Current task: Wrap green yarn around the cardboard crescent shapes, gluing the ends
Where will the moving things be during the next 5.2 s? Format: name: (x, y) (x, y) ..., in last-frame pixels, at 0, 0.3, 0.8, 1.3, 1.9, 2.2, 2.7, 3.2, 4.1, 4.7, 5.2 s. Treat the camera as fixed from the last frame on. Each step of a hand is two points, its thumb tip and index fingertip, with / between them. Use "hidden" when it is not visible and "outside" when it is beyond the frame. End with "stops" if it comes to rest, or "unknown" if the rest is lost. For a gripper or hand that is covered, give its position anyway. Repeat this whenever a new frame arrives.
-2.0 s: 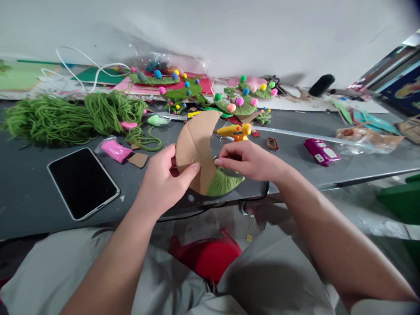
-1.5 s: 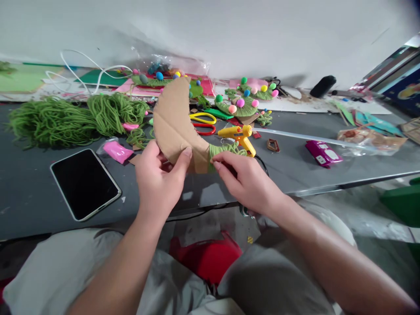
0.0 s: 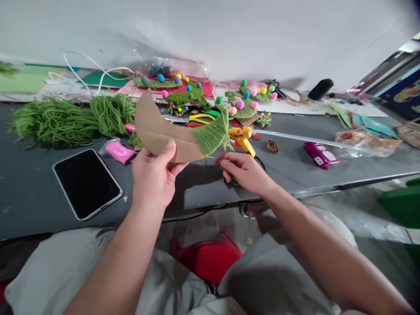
cardboard crescent partly wrapped in green yarn: (174, 140) (195, 149) (202, 162) (195, 157) (191, 154) (191, 154) (193, 154) (148, 126) (158, 129) (171, 136) (189, 130)
working strand of green yarn: (225, 149) (232, 179) (254, 152) (269, 157) (267, 161) (266, 168) (265, 171) (250, 170) (231, 161) (229, 168) (242, 170)
left hand: (180, 142)/(170, 139) (190, 148)/(185, 144) (203, 161)/(198, 154) (195, 157)/(189, 149) (193, 156)/(186, 147) (195, 156)/(187, 148) (197, 158)/(188, 148) (174, 139)/(157, 130) (182, 144)/(166, 137) (195, 149)/(181, 144) (196, 156)/(179, 151)
right hand: (220, 162)/(216, 169) (219, 169)/(218, 181) (225, 160)/(223, 130) (270, 129)/(236, 132) (276, 140)/(263, 175) (258, 151)/(253, 168) (262, 149)/(262, 159) (253, 155)/(243, 158) (254, 168)/(251, 154) (232, 171)/(231, 176) (247, 152)/(243, 162)

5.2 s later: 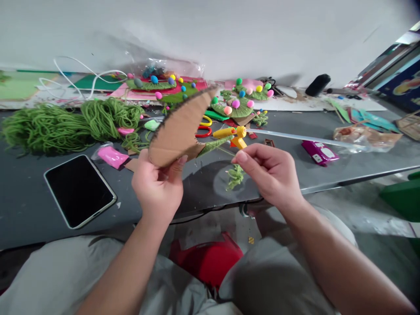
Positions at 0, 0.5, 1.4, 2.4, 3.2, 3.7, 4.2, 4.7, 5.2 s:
cardboard crescent partly wrapped in green yarn: (180, 133) (197, 142) (186, 150) (202, 165) (196, 157) (179, 146) (176, 148) (198, 156) (209, 169)
working strand of green yarn: (235, 172) (236, 175) (252, 164) (225, 167) (241, 155) (264, 161) (259, 167) (263, 165) (226, 165)
left hand: (189, 159)/(171, 154) (194, 162)/(178, 160) (185, 152)/(181, 147) (207, 170)/(199, 157) (200, 169)/(192, 156) (192, 158)/(179, 150) (184, 150)/(175, 146) (191, 155)/(187, 150) (210, 172)/(204, 160)
right hand: (239, 154)/(236, 164) (242, 149)/(230, 154) (221, 168)/(213, 171) (224, 162)/(228, 166) (235, 147)/(240, 160) (223, 171)/(216, 176) (215, 174)/(209, 179) (222, 168)/(219, 174) (228, 159)/(227, 163)

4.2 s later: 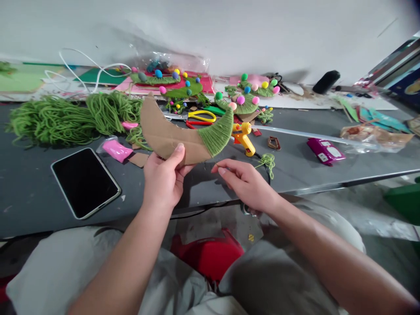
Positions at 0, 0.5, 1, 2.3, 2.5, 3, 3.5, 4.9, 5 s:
cardboard crescent partly wrapped in green yarn: (180, 143) (202, 152) (213, 165) (189, 144) (191, 145) (205, 154) (216, 161) (184, 142) (185, 143)
working strand of green yarn: (264, 164) (267, 162) (230, 161) (264, 164) (265, 164) (270, 160) (237, 163) (265, 164) (266, 164)
left hand: (189, 145)/(179, 140) (195, 150)/(191, 146) (214, 167)/(208, 155) (205, 152)/(194, 144) (204, 152)/(194, 142) (207, 155)/(199, 149) (219, 167)/(211, 154) (199, 149)/(188, 142) (198, 148)/(187, 141)
right hand: (218, 170)/(212, 175) (226, 164)/(222, 170) (232, 155)/(231, 160) (228, 176)/(219, 179) (229, 173)/(221, 178) (235, 174)/(233, 177) (234, 160)/(239, 164) (221, 173)/(221, 184) (220, 173)/(219, 183)

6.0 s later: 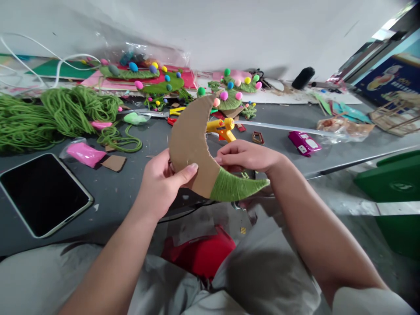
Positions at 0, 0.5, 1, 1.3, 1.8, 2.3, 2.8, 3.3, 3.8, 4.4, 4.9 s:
cardboard crescent partly wrapped in green yarn: (199, 164) (185, 149) (168, 137) (159, 138) (172, 145) (201, 168) (187, 154) (164, 138) (170, 142) (200, 176) (191, 160)
working strand of green yarn: (241, 175) (211, 158) (248, 155) (248, 158) (247, 158) (224, 163) (225, 166) (247, 161) (247, 162) (246, 156) (244, 179)
left hand: (199, 165)/(193, 152) (192, 156)/(183, 148) (184, 151)/(171, 143) (178, 145)/(166, 139) (173, 145)/(166, 143) (200, 169)/(198, 153) (193, 159)/(183, 150) (179, 146)/(167, 139) (172, 142)/(164, 135) (196, 166)/(195, 152) (192, 160)/(186, 155)
right hand: (214, 163)/(227, 171) (210, 152)/(213, 162) (206, 164)/(207, 173) (200, 165)/(198, 176) (206, 163)/(206, 173) (219, 149)/(235, 162) (222, 157)/(229, 167) (199, 166)/(200, 179) (204, 163)/(204, 176) (214, 177)/(225, 185) (211, 160)/(223, 172)

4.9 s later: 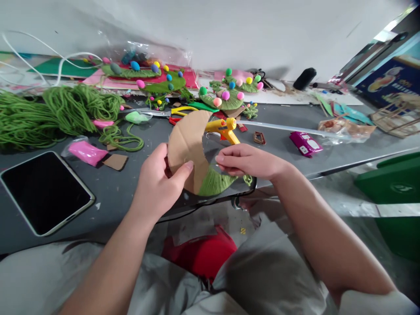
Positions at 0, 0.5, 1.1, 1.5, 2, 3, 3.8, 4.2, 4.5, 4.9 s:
cardboard crescent partly wrapped in green yarn: (193, 160) (172, 139) (184, 152) (207, 171) (186, 146) (180, 147) (207, 182) (189, 151) (173, 133) (162, 139)
working strand of green yarn: (246, 179) (250, 161) (250, 159) (243, 186) (215, 163) (250, 160) (232, 178) (216, 172) (249, 160) (244, 164)
left hand: (194, 160)/(188, 155) (185, 150)/(172, 145) (179, 148)/(175, 146) (205, 168)/(203, 152) (194, 159)/(180, 151) (180, 148)/(173, 140) (209, 175)/(209, 162) (194, 162)/(182, 148) (191, 152)/(173, 149) (185, 149)/(177, 141)
right hand: (213, 160)/(225, 172) (199, 175)/(205, 188) (211, 169)/(219, 181) (220, 158)/(235, 170) (216, 160)/(217, 170) (211, 164)/(206, 177) (221, 176)/(229, 185) (218, 167)/(215, 175) (209, 163)/(201, 178) (206, 162)/(200, 177)

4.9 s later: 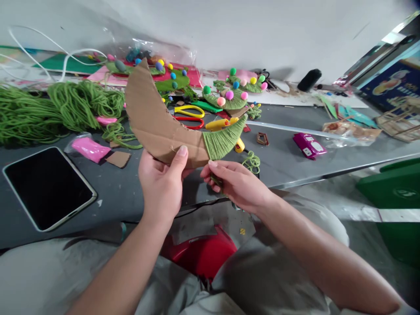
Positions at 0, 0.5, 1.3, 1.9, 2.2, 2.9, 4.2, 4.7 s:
cardboard crescent partly wrapped in green yarn: (166, 136) (165, 139) (176, 140) (205, 169) (190, 146) (169, 129) (203, 164) (204, 170)
working strand of green yarn: (248, 164) (244, 165) (245, 163) (234, 179) (221, 169) (223, 162) (245, 170) (251, 181)
left hand: (189, 147)/(181, 140) (178, 140)/(170, 131) (173, 140)/(168, 134) (207, 166)/(201, 151) (198, 157)/(182, 148) (189, 146)/(168, 141) (198, 158)/(195, 150) (206, 166)/(201, 149)
right hand: (210, 161)/(203, 177) (206, 167)/(205, 185) (209, 164)/(208, 180) (223, 156)/(237, 170) (220, 166)/(227, 179) (199, 181)/(205, 197) (211, 164)/(219, 171) (228, 143)/(242, 163)

